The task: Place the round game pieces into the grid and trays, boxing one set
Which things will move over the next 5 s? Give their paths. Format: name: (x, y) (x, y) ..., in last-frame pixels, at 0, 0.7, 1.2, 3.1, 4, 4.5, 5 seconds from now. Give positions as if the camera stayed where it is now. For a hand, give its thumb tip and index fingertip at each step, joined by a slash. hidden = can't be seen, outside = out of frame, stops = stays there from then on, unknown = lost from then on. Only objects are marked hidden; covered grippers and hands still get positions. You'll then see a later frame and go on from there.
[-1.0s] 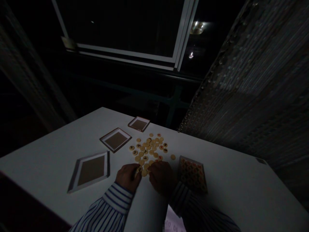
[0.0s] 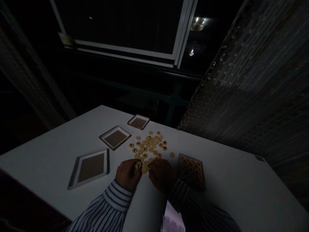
round wooden game piece with dark character: (139, 165) (142, 166) (160, 161) hidden (181, 163) (183, 163) (183, 164)
left hand: (139, 167)/(139, 161) (142, 168)/(140, 161) (162, 164)/(159, 156) (185, 168)/(183, 162) (181, 161)/(175, 159) (183, 163)/(178, 160) (184, 165)/(179, 162)
right hand: (151, 171)/(148, 168) (161, 163)/(158, 161) (185, 159)/(181, 156) (189, 167)/(185, 163) (189, 166)/(184, 162) unknown

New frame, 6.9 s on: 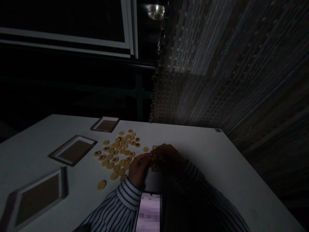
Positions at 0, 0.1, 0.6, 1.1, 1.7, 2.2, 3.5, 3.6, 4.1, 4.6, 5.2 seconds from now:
right hand: (153, 161)/(152, 156) (153, 161)/(153, 156) (162, 157)/(159, 150) (170, 159)/(170, 156) (166, 164)/(169, 160) (165, 164)/(169, 160) (166, 166)/(168, 163) (165, 166)/(168, 163) (166, 166)/(168, 163) (174, 150)/(172, 149) (176, 151)/(174, 149)

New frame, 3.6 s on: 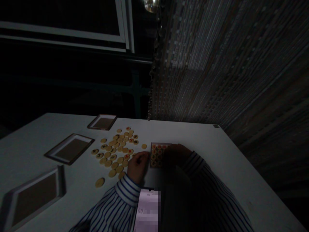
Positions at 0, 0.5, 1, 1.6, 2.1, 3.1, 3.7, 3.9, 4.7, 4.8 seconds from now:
round wooden game piece with dark character: hidden hidden hidden (135, 156) (135, 156) (135, 156) (135, 155) (135, 155) (141, 154) (142, 153)
left hand: (148, 154)/(149, 154) (148, 155)/(149, 154) (148, 155)/(149, 154) (150, 157)/(151, 155) (151, 159)/(153, 157) (136, 156)/(134, 150) (136, 157)/(135, 153) (136, 157)/(135, 153) (144, 156)/(142, 150) (145, 156)/(142, 151)
right hand: (164, 162)/(167, 159) (164, 162)/(167, 159) (173, 147)/(170, 145) (174, 147)/(172, 145) (173, 148)/(171, 145) (163, 152)/(162, 149) stops

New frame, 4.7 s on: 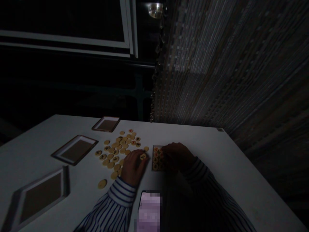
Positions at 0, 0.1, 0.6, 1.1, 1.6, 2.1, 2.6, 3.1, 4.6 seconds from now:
round wooden game piece with dark character: (143, 157) (144, 156) (149, 159) (156, 151) hidden hidden hidden hidden hidden
left hand: (146, 159)/(144, 153) (147, 159)/(144, 154) (151, 162)/(148, 157) (159, 153)/(155, 149) (165, 160)/(163, 155) (163, 159)/(161, 156) (160, 156)/(161, 152) (159, 156)/(160, 155) (151, 153)/(150, 153)
right hand: (165, 156)/(164, 153) (166, 155)/(164, 152) (171, 154)/(168, 150) (172, 154)/(169, 148) (174, 156)/(170, 151) (168, 160)/(165, 155) (164, 161)/(161, 155) (163, 162)/(161, 156) (174, 162)/(174, 159)

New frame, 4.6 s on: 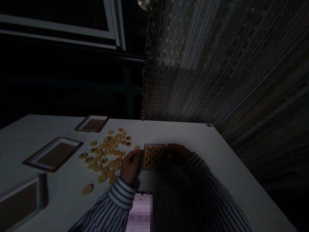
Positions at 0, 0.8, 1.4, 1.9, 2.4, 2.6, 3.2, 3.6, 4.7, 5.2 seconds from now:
left hand: (141, 152)/(141, 152) (142, 153)/(142, 152) (143, 153)/(143, 153) (143, 153)/(143, 153) (143, 153)/(142, 153) (143, 152)/(143, 153) (143, 154)/(143, 153) (145, 156)/(145, 155) (101, 151)/(102, 147) (103, 153)/(104, 150)
right hand: (166, 160)/(166, 157) (166, 160)/(166, 158) (166, 161)/(166, 159) (166, 161)/(166, 160) (166, 162)/(166, 160) (167, 159)/(166, 157) (169, 151)/(169, 151) (166, 152)/(166, 151) (133, 149)/(134, 149) (114, 158)/(114, 155)

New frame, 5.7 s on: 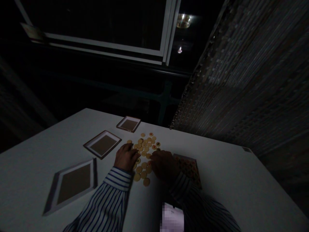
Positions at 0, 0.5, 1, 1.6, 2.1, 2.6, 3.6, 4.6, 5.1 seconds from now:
round wooden game piece: hidden hidden hidden hidden hidden hidden (128, 139) (141, 148) (161, 154)
left hand: (139, 154)/(138, 151) (140, 154)/(138, 150) (140, 155)/(138, 151) (140, 155)/(138, 151) (140, 155)/(139, 151) (140, 155)/(138, 151) (129, 141)/(128, 139) (144, 151)/(140, 144) (164, 157)/(161, 150)
right hand: (152, 162)/(150, 159) (152, 165)/(149, 161) (151, 165)/(149, 163) (151, 165)/(149, 163) (151, 165)/(149, 163) (151, 165)/(149, 164) (151, 166)/(149, 164) (172, 160)/(168, 155) (198, 153)/(194, 147)

